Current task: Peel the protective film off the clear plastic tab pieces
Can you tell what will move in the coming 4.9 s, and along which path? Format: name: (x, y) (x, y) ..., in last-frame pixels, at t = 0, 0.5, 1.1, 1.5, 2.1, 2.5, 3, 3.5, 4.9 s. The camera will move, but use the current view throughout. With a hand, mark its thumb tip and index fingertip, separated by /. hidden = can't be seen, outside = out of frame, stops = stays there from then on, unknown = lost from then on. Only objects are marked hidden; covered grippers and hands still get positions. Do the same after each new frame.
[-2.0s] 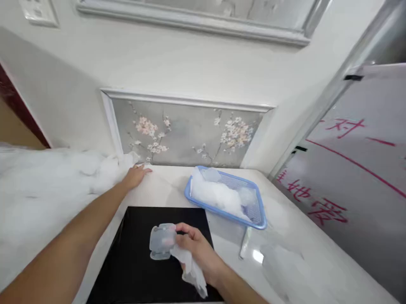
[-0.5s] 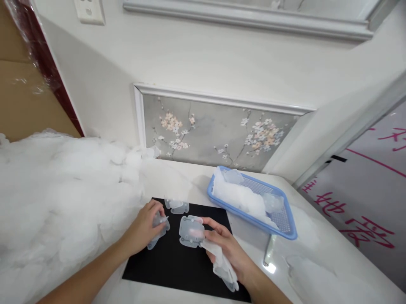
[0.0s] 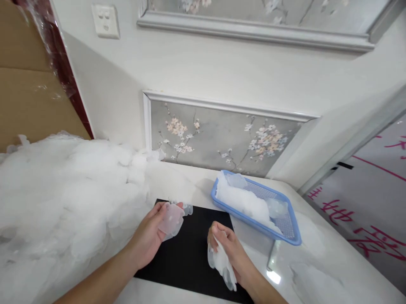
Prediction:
bunch of clear plastic tabs: (222, 262) (204, 260) (224, 255) (226, 260) (216, 248) (211, 252) (209, 256) (208, 262) (205, 259)
clear plastic tab: (171, 220) (182, 238) (213, 226) (206, 223) hidden hidden hidden hidden hidden
clear plastic tab: hidden (186, 259) (187, 251) (182, 228) (184, 234) (185, 235) (185, 238) (187, 240) (181, 238)
left hand: (168, 203)/(171, 207) (169, 209)/(189, 215) (191, 275)/(199, 239) (180, 221)/(174, 232) (173, 211)/(184, 218) (173, 211)/(185, 218) (174, 213)/(186, 221) (176, 213)/(188, 221) (166, 205)/(185, 219)
right hand: (210, 224)/(215, 239) (199, 251)/(188, 238) (218, 220)/(217, 224) (215, 220)/(210, 222) (214, 240)/(209, 241) (208, 243)/(198, 229) (205, 246)/(194, 233) (202, 249)/(193, 250) (200, 246)/(194, 227)

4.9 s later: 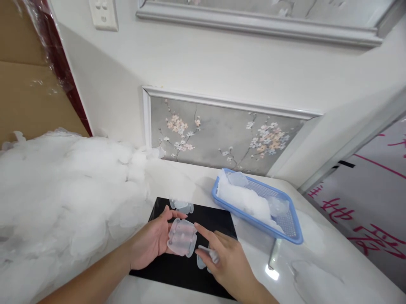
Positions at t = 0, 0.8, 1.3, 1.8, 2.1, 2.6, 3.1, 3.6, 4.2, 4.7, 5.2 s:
bunch of clear plastic tabs: (206, 258) (208, 271) (234, 276) (235, 270) (248, 195) hidden hidden hidden hidden hidden hidden
clear plastic tab: (182, 237) (184, 239) (200, 237) (202, 240) hidden hidden hidden hidden hidden hidden hidden
clear plastic tab: (181, 205) (181, 205) (185, 206) (178, 227) (173, 223) (165, 217) (173, 229) (174, 228) (180, 229) (188, 244) hidden
clear plastic tab: hidden hidden hidden hidden (183, 231) (181, 232) (197, 239) (205, 239) (204, 235) (205, 243) (227, 203)
left hand: (167, 203)/(186, 218) (176, 214)/(186, 220) (181, 213)/(184, 218) (174, 230)/(177, 217) (171, 228)/(173, 220) (168, 223)/(168, 207) (165, 230)/(174, 208) (168, 238)/(179, 210) (182, 232)/(187, 226) (174, 270)/(196, 232) (183, 235)/(188, 214)
right hand: (201, 245)/(195, 226) (198, 245)/(194, 250) (212, 231)/(216, 247) (214, 229)/(212, 239) (238, 183)/(239, 191) (196, 227)/(190, 211) (207, 231)/(202, 232) (213, 224)/(205, 222) (221, 214)/(204, 217) (212, 222)/(200, 228) (239, 204)/(238, 200)

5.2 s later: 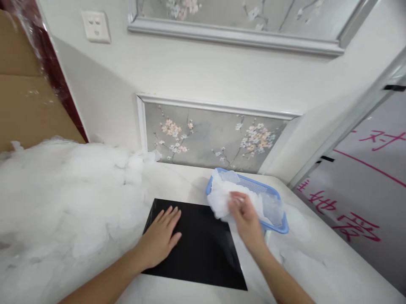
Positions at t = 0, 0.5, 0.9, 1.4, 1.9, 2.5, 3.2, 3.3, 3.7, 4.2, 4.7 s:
clump of clear plastic tabs: hidden hidden (134, 199) (175, 219) (172, 212) (174, 209) stops
clear plastic tab: hidden hidden hidden (189, 231) (192, 232) (196, 232) (199, 232) (208, 235) (206, 232) (206, 232) (218, 236)
clear plastic tab: hidden hidden hidden hidden (169, 242) (176, 236) (177, 236) (178, 238) (178, 237) (179, 239) (183, 245)
left hand: (180, 233)/(185, 214) (155, 219)/(155, 198) (144, 200)/(141, 202) (179, 224)/(189, 216) (170, 234)/(181, 218) (172, 219)/(177, 222) (173, 229)/(170, 236) (171, 236)/(171, 235) (170, 218)/(179, 219) (167, 214)/(182, 218) (166, 213)/(186, 221)
right hand: (230, 201)/(230, 197) (246, 194)/(241, 191) (215, 218)/(209, 218) (198, 230)/(195, 217) (193, 249)/(187, 234) (201, 246)/(199, 240) (205, 237)/(209, 243) (209, 223)/(216, 232) (218, 212)/(208, 220) (213, 221)/(210, 225) (211, 231)/(208, 224)

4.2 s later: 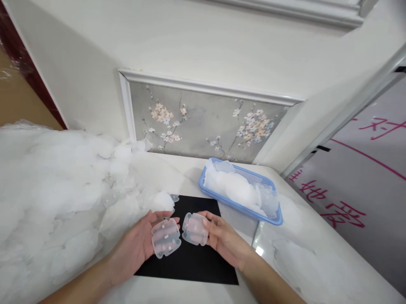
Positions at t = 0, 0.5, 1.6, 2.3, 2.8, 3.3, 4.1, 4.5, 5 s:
clear plastic tab: (195, 229) (209, 232) (206, 237) hidden hidden hidden hidden hidden hidden
clear plastic tab: (166, 237) (169, 244) (191, 231) hidden hidden hidden hidden hidden hidden
clear plastic tab: hidden hidden (148, 223) (171, 240) (174, 244) (189, 227) hidden hidden hidden
clear plastic tab: hidden hidden (134, 255) hidden hidden (132, 258) (168, 250) (169, 249) (184, 233)
bunch of clear plastic tabs: hidden hidden hidden (213, 226) (200, 245) (209, 242) (210, 232) (198, 253) (212, 255)
left hand: (153, 211)/(170, 214) (151, 210)/(174, 217) (150, 219)/(153, 214) (167, 225)/(171, 223) (161, 217)/(176, 225) (134, 251)/(149, 249) (160, 219)/(170, 225) (157, 215)/(172, 224) (150, 215)/(159, 205)
right hand: (204, 217)/(200, 220) (201, 228)/(197, 220) (210, 205)/(190, 215) (205, 216)/(209, 214) (188, 252)/(177, 240) (200, 220)/(207, 229) (196, 233)/(199, 220) (189, 254)/(174, 254) (192, 233)/(197, 232)

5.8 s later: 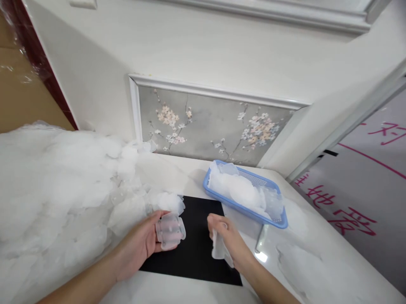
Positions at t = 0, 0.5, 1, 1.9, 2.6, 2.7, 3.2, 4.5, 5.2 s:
clump of clear plastic tabs: (169, 203) (169, 203) (169, 205) (164, 203) (164, 203) (164, 203) (164, 203) (164, 204) (163, 209)
bunch of clear plastic tabs: (220, 246) (205, 253) (220, 262) (216, 250) (207, 257) (213, 255) (213, 243) (213, 259) (219, 258)
clear plastic tab: (170, 231) (176, 240) (190, 241) hidden hidden hidden hidden hidden hidden
clear plastic tab: hidden hidden hidden (171, 229) (183, 235) (180, 243) (174, 234) (190, 243) (195, 234)
left hand: (163, 210)/(171, 217) (162, 211)/(181, 222) (168, 222)/(177, 210) (172, 229)/(170, 216) (171, 230)/(176, 217) (172, 235)/(176, 218) (171, 234)/(172, 208) (161, 218)/(172, 210) (160, 238)/(168, 243)
right hand: (205, 217)/(217, 233) (194, 249)/(182, 247) (194, 232)/(194, 227) (198, 233)/(212, 230) (193, 232)/(194, 237) (196, 223)/(197, 228) (202, 217)/(200, 223) (195, 228)/(196, 228) (204, 222)/(206, 224)

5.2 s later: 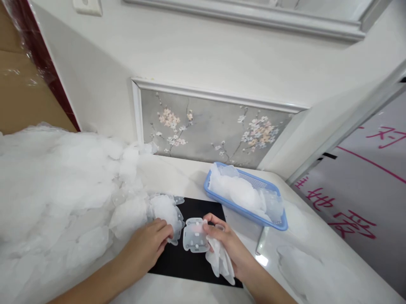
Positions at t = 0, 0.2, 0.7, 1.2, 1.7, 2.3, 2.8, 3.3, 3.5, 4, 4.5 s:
bunch of clear plastic tabs: (220, 259) (221, 259) (221, 258) (221, 257) (214, 244) (205, 255) (215, 259) (229, 210) (235, 180) hidden hidden
clear plastic tab: hidden hidden (172, 234) (172, 232) (174, 230) (179, 240) (192, 233) hidden hidden hidden hidden
clear plastic tab: hidden hidden hidden hidden hidden hidden hidden (169, 221) (165, 225) (167, 226) (177, 240)
left hand: (161, 239)/(169, 244) (160, 244)/(171, 245) (169, 247)/(168, 252) (168, 227)/(170, 230) (170, 232)/(173, 211) (159, 255)/(178, 212) (168, 244)/(169, 247) (166, 217)/(161, 226) (159, 207)/(157, 218) (154, 205)/(160, 213) (159, 212)/(173, 212)
right hand: (205, 223)/(207, 226) (205, 223)/(208, 226) (205, 223)/(207, 225) (206, 224)/(206, 223) (208, 214)/(215, 229) (194, 247)/(183, 243) (201, 224)/(199, 238) (232, 196)/(234, 205) (235, 173)/(239, 173) (230, 174)/(227, 173) (186, 248)/(182, 251)

